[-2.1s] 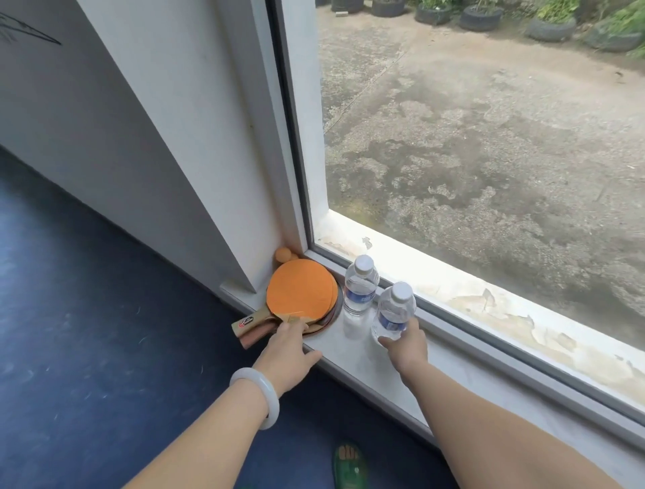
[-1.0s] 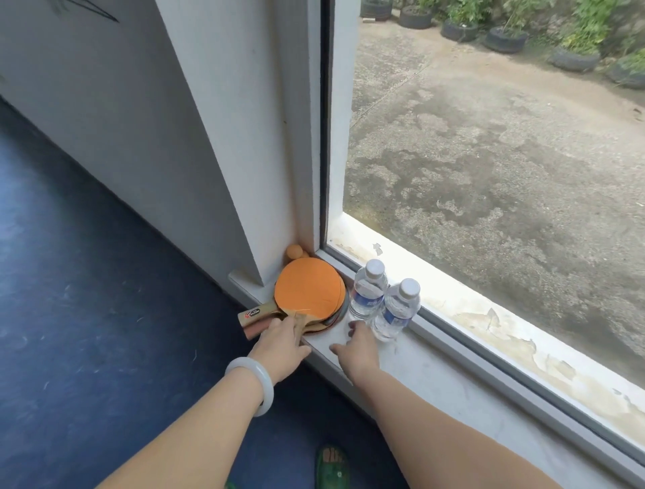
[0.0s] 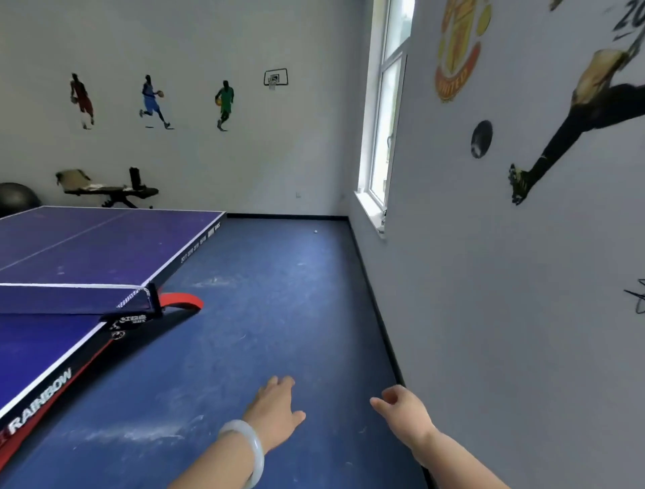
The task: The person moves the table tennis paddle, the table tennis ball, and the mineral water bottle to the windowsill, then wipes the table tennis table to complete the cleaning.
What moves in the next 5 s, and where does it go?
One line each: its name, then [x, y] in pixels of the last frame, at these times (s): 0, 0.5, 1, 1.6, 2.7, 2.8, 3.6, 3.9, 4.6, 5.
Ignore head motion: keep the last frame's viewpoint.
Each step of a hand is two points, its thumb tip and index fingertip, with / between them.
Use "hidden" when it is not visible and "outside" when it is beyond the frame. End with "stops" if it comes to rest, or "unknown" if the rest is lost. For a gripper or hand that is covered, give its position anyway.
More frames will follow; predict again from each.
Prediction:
left hand: [304, 407]/[293, 381] [330, 291]/[320, 279] [317, 249]/[309, 243] [310, 226]/[306, 226] [338, 200]/[337, 201] [343, 200]/[342, 202] [370, 213]/[371, 215] [376, 216]/[378, 218] [388, 218]/[386, 217] [380, 217]/[382, 215]
right hand: [374, 396]/[382, 394] [370, 290]/[376, 293] [340, 246]/[345, 249] [330, 222]/[335, 228] [349, 203]/[352, 206] [354, 204]/[357, 207] [381, 223]/[390, 223] [382, 227]/[390, 228] [383, 228]/[386, 228] [383, 225]/[385, 226]

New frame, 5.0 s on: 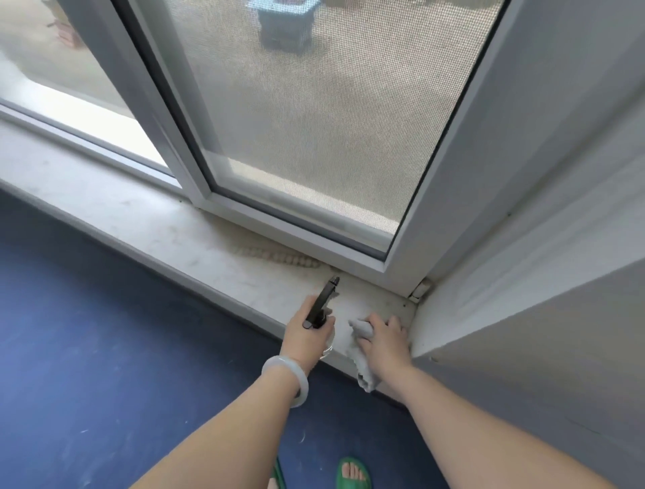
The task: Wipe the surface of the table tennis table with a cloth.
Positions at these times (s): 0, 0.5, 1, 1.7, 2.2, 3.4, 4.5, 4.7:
clear spray bottle with black trigger: [319, 323] [264, 405] outside hidden hidden hidden hidden hidden
grey cleaning cloth: [364, 353] [337, 368] [247, 461] outside hidden hidden hidden hidden
left hand: [330, 318]/[333, 307] [278, 393]/[270, 405] outside unknown
right hand: [358, 331]/[360, 323] [327, 356]/[323, 350] outside/[220, 467] unknown

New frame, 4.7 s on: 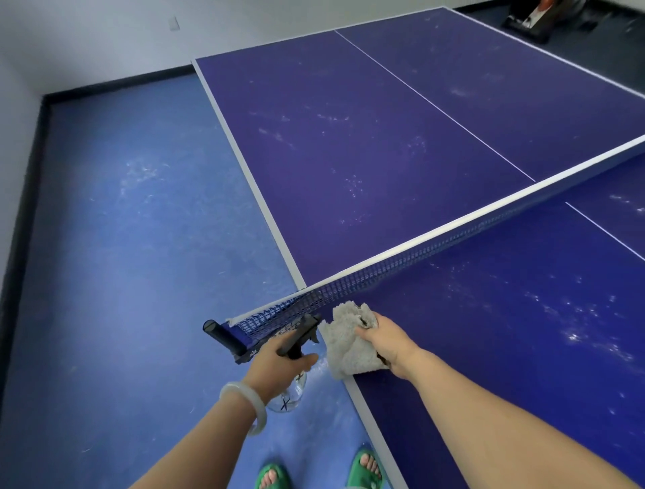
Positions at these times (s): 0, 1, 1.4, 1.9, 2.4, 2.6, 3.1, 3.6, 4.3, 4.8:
clear spray bottle with black trigger: [291, 366] [289, 381] [293, 378] [299, 380] [314, 344] [313, 343] [303, 353] [301, 358] [298, 360] [294, 365]
grey cleaning cloth: [353, 341] [357, 342] [359, 344] [365, 340] [417, 300] [381, 306] [373, 316] [417, 286] [346, 327] [358, 336]
left hand: [315, 353]/[315, 341] [316, 373]/[319, 363] [319, 365]/[320, 356] [332, 366]/[330, 356] [336, 326]/[324, 334] [335, 325]/[325, 330] [323, 335]/[316, 336] [317, 345]/[315, 343] [315, 347]/[313, 344] [314, 353]/[314, 340]
right hand: [354, 326]/[349, 317] [356, 326]/[350, 320] [358, 329]/[352, 324] [366, 326]/[360, 321] [414, 285]/[409, 280] [367, 316]/[365, 300] [359, 321]/[353, 299] [397, 285]/[412, 269] [334, 333]/[330, 308] [334, 351]/[347, 322]

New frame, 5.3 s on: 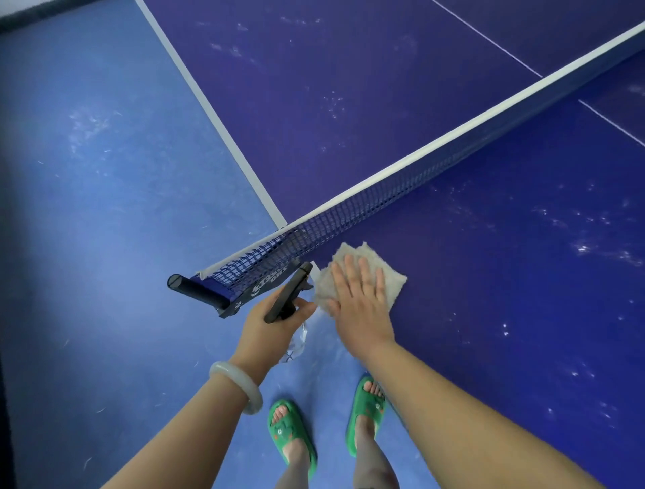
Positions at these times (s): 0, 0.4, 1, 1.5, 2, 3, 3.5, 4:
clear spray bottle with black trigger: [289, 315] [308, 298] [342, 260] [346, 241] [341, 243] stops
grey cleaning cloth: [360, 279] [433, 284] [410, 283] [406, 253] [423, 264] [465, 199] [446, 189] [484, 247]
left hand: [310, 302]/[310, 286] [331, 287]/[329, 289] [365, 247]/[361, 245] [372, 243]/[364, 226] [379, 320]/[371, 289] [416, 328]/[397, 254] stops
right hand: [333, 297]/[343, 264] [401, 284]/[423, 257] [385, 298]/[393, 268] [381, 267]/[387, 238] [395, 273]/[408, 246] [443, 207]/[450, 181] [421, 191]/[431, 172] [455, 257]/[469, 228]

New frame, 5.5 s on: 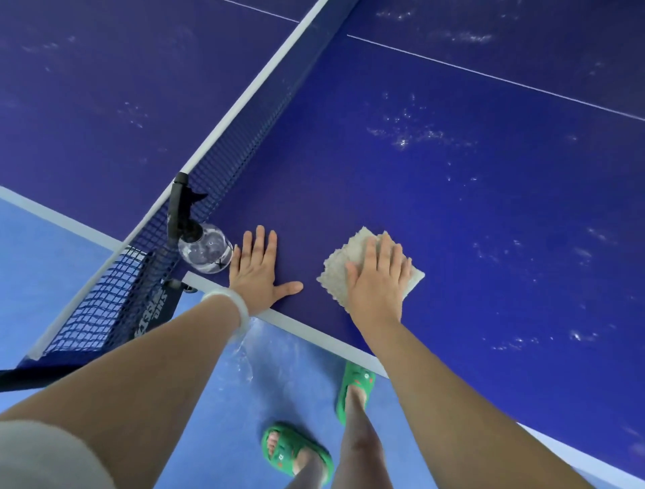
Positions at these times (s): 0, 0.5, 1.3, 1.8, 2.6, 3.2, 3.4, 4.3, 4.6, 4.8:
grey cleaning cloth: [369, 270] [411, 254] [389, 241] [391, 198] [352, 139] [311, 112] [348, 92] [372, 109] [368, 86] [348, 67]
left hand: [301, 280]/[270, 230] [301, 280]/[269, 230] [310, 254]/[283, 210] [314, 169]/[286, 148] [309, 164]/[285, 149] [307, 166]/[285, 148] [307, 166]/[285, 149] [334, 119]/[314, 105] [333, 118]/[314, 107] [334, 122]/[314, 112]
right hand: [355, 262]/[376, 238] [396, 248]/[414, 224] [374, 244]/[372, 217] [371, 206]/[373, 184] [333, 145]/[335, 125] [293, 115]/[288, 100] [328, 90]/[333, 77] [354, 110]/[358, 92] [348, 84]/[357, 69] [329, 65]/[336, 51]

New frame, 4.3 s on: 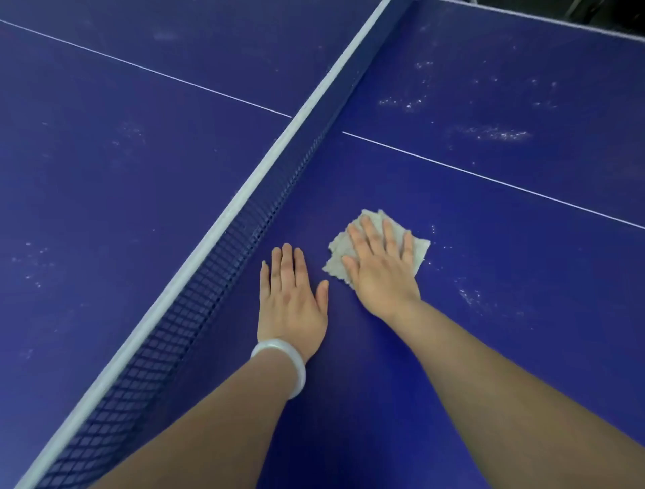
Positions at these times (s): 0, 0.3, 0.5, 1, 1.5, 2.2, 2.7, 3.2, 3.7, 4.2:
grey cleaning cloth: [376, 250] [370, 210] [342, 178] [410, 177] [415, 232] [457, 313] [504, 380] [505, 378] [587, 392] [574, 422]
left hand: [321, 278]/[293, 248] [320, 277]/[294, 249] [321, 279]/[295, 253] [319, 278]/[292, 254] [321, 280]/[293, 250] [320, 281]/[293, 251] [321, 282]/[293, 251] [390, 396]/[372, 345] [390, 398]/[371, 344] [387, 401]/[372, 345]
right hand: [351, 254]/[357, 222] [343, 209]/[355, 184] [318, 178]/[328, 156] [385, 167]/[404, 153] [390, 222]/[413, 202] [425, 317]/[438, 282] [469, 375]/[488, 341] [467, 369]/[490, 338] [549, 375]/[574, 347] [532, 401]/[561, 371]

